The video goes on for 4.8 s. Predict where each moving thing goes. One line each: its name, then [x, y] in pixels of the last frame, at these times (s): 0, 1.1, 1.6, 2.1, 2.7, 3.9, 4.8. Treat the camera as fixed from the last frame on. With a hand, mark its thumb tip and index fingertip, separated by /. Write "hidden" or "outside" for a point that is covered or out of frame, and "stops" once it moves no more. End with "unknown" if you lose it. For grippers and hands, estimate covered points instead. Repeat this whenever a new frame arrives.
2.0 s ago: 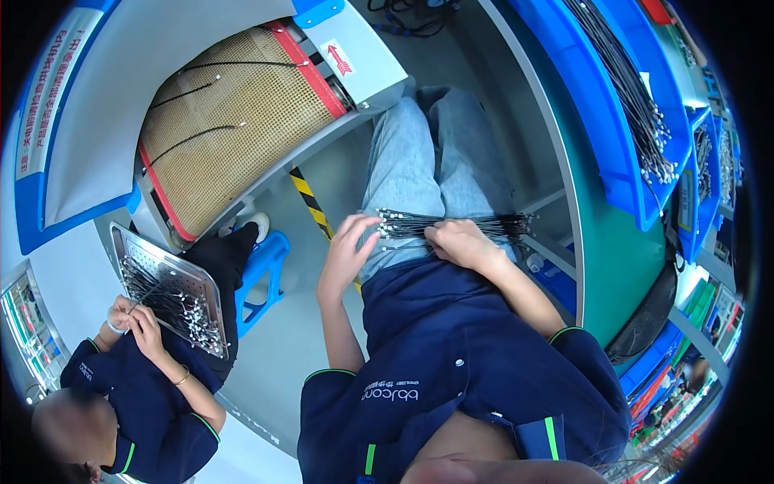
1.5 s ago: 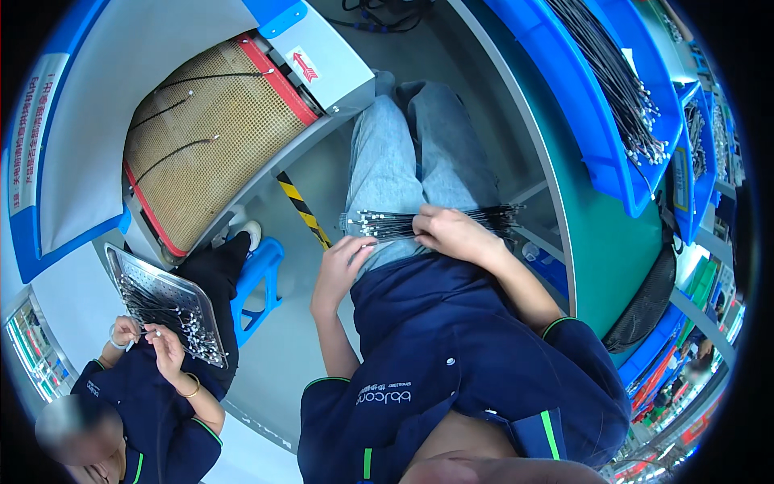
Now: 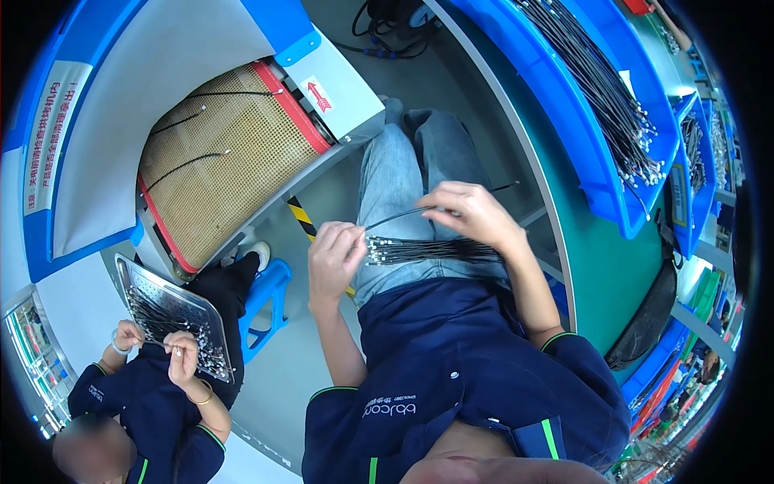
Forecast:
black cable with white connectors: [433, 206] [390, 193] [386, 196] [373, 202] [380, 201] [272, 147] [243, 122]
left hand: [359, 236]/[358, 231] [350, 206]/[350, 196] [340, 211]/[341, 201] [340, 211]/[341, 201] [332, 213]/[334, 204] [384, 217]/[384, 206] [413, 251]/[412, 233]
right hand: [429, 216]/[426, 206] [464, 196]/[462, 187] [459, 190]/[459, 182] [455, 195]/[458, 190] [449, 203]/[455, 192] [344, 151]/[349, 143] [288, 129]/[290, 123]

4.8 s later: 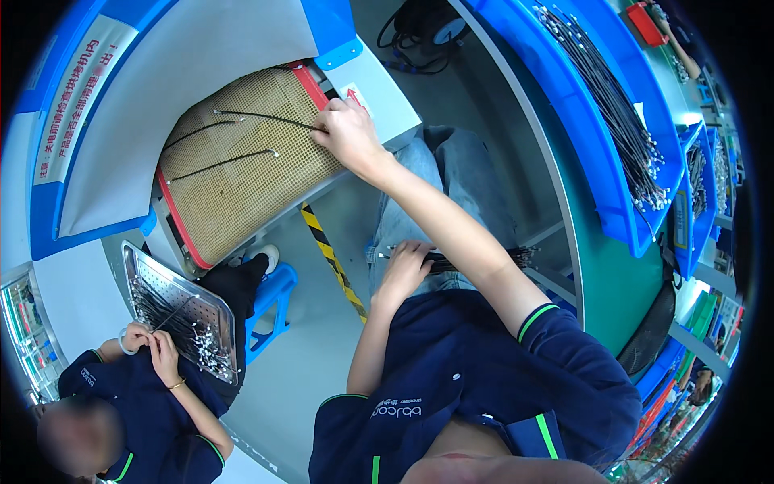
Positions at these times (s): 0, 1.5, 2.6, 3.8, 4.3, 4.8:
black cable with white connectors: [281, 119] [331, 96] stops
black cable with white connectors: hidden [460, 244] [472, 228] [452, 219] [418, 216] [419, 214]
left hand: [430, 263]/[430, 246] [408, 256]/[406, 244] [410, 246]/[406, 240] [408, 231]/[405, 220] [366, 227]/[368, 217] unknown
right hand: [319, 132]/[322, 127] [441, 254]/[436, 241] [446, 241]/[442, 233] [447, 226]/[448, 218] [464, 219]/[465, 212] [470, 216]/[473, 209]

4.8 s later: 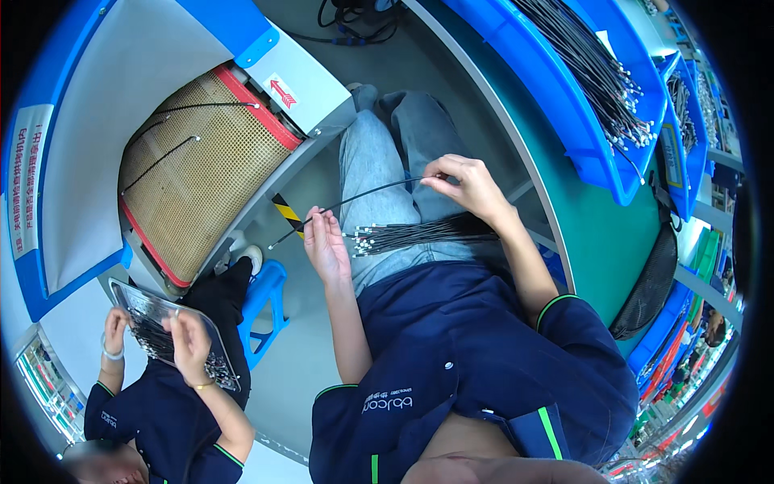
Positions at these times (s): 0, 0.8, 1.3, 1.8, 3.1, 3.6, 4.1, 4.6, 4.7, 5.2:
black cable with white connectors: [366, 192] [371, 192] [372, 188] [335, 201] [200, 149] [212, 135] stops
black cable with white connectors: hidden hidden hidden hidden hidden hidden hidden [437, 218] [439, 209] [441, 201]
right hand: [426, 183]/[429, 175] [431, 188]/[436, 180] [430, 183]/[432, 167] [397, 188]/[400, 180] [254, 140]/[258, 132] [398, 210]/[398, 203] [421, 231]/[427, 224] [425, 221]/[425, 215] [419, 223]/[414, 211] [396, 221]/[391, 213]

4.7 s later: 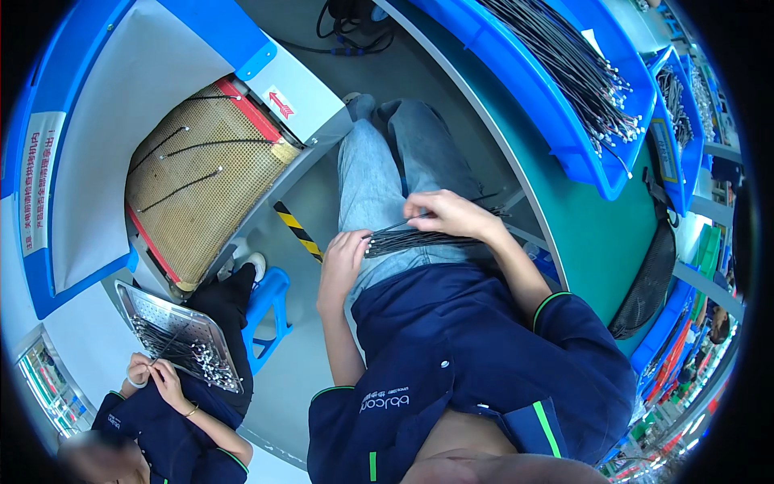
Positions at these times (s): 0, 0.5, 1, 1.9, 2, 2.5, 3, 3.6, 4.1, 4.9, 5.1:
black cable with white connectors: [433, 213] [434, 204] [424, 198] [412, 191] [408, 190] [394, 194] [369, 196] [366, 197] [366, 195] [361, 200] [358, 198]
left hand: [367, 242]/[367, 233] [369, 231]/[364, 225] [362, 226]/[359, 222] [341, 225]/[337, 219] [339, 223]/[335, 216] [363, 207]/[361, 199] [335, 213]/[334, 203] [327, 214]/[327, 205] stops
right hand: [413, 226]/[408, 215] [390, 225]/[386, 217] [399, 215]/[394, 208] [418, 196]/[411, 188] [418, 197]/[409, 187] [396, 200]/[391, 191] [420, 187]/[417, 180] [431, 182]/[431, 174] [429, 185]/[431, 179] [432, 186]/[434, 172] [419, 184]/[420, 169]

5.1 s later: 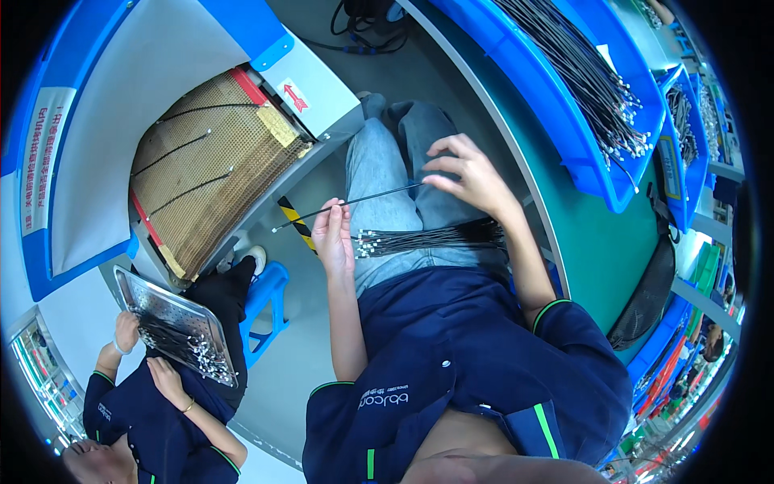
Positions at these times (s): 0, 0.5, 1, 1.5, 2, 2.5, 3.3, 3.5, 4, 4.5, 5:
black cable with white connectors: [369, 196] [349, 190] [218, 152] [223, 142] [233, 126] stops
black cable with white connectors: hidden hidden hidden hidden hidden [431, 218] [428, 198] [435, 198] [431, 193] [429, 195] [425, 196]
left hand: [333, 209]/[333, 200] [339, 205]/[335, 192] [404, 238]/[403, 223] [408, 241]/[408, 230] [405, 234]/[404, 228] [359, 236]/[357, 232] [367, 226]/[363, 217] [376, 226]/[371, 221] [371, 227]/[367, 220] [365, 230]/[362, 224] [362, 230]/[360, 224]
right hand: [429, 186]/[431, 171] [397, 190]/[398, 181] [288, 144]/[292, 138] [266, 137]/[269, 130] [385, 200]/[386, 191] [448, 221]/[444, 214] [409, 214]/[402, 203] [395, 224]/[387, 213] [406, 213]/[402, 206] stops

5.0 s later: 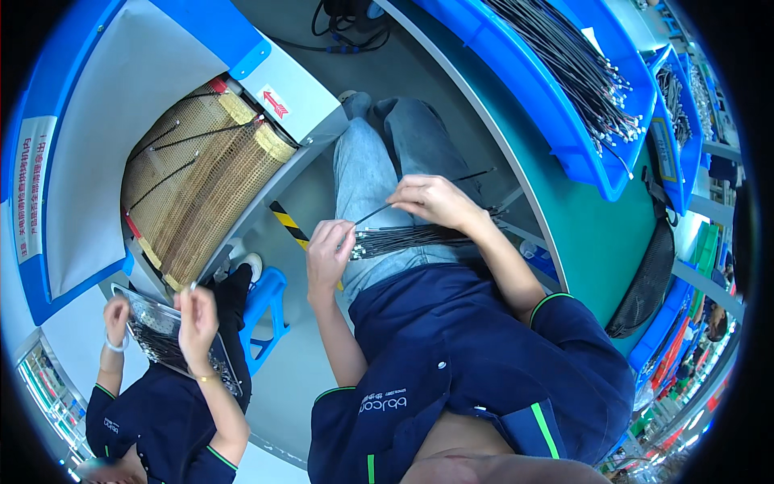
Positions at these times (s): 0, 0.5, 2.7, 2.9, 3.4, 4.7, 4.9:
black cable with white connectors: [414, 194] [410, 187] [352, 207] [352, 207] [353, 207] [263, 165] [227, 154]
left hand: [352, 231]/[350, 226] [345, 213]/[337, 203] [305, 224]/[306, 214] [305, 224]/[306, 214] [306, 223]/[307, 213] [377, 226]/[374, 214] [383, 232]/[381, 218]
right hand: [399, 209]/[392, 202] [416, 193]/[413, 183] [419, 194]/[420, 189] [420, 196]/[422, 192] [421, 197]/[425, 190] [321, 164]/[325, 155] [275, 150]/[278, 143]

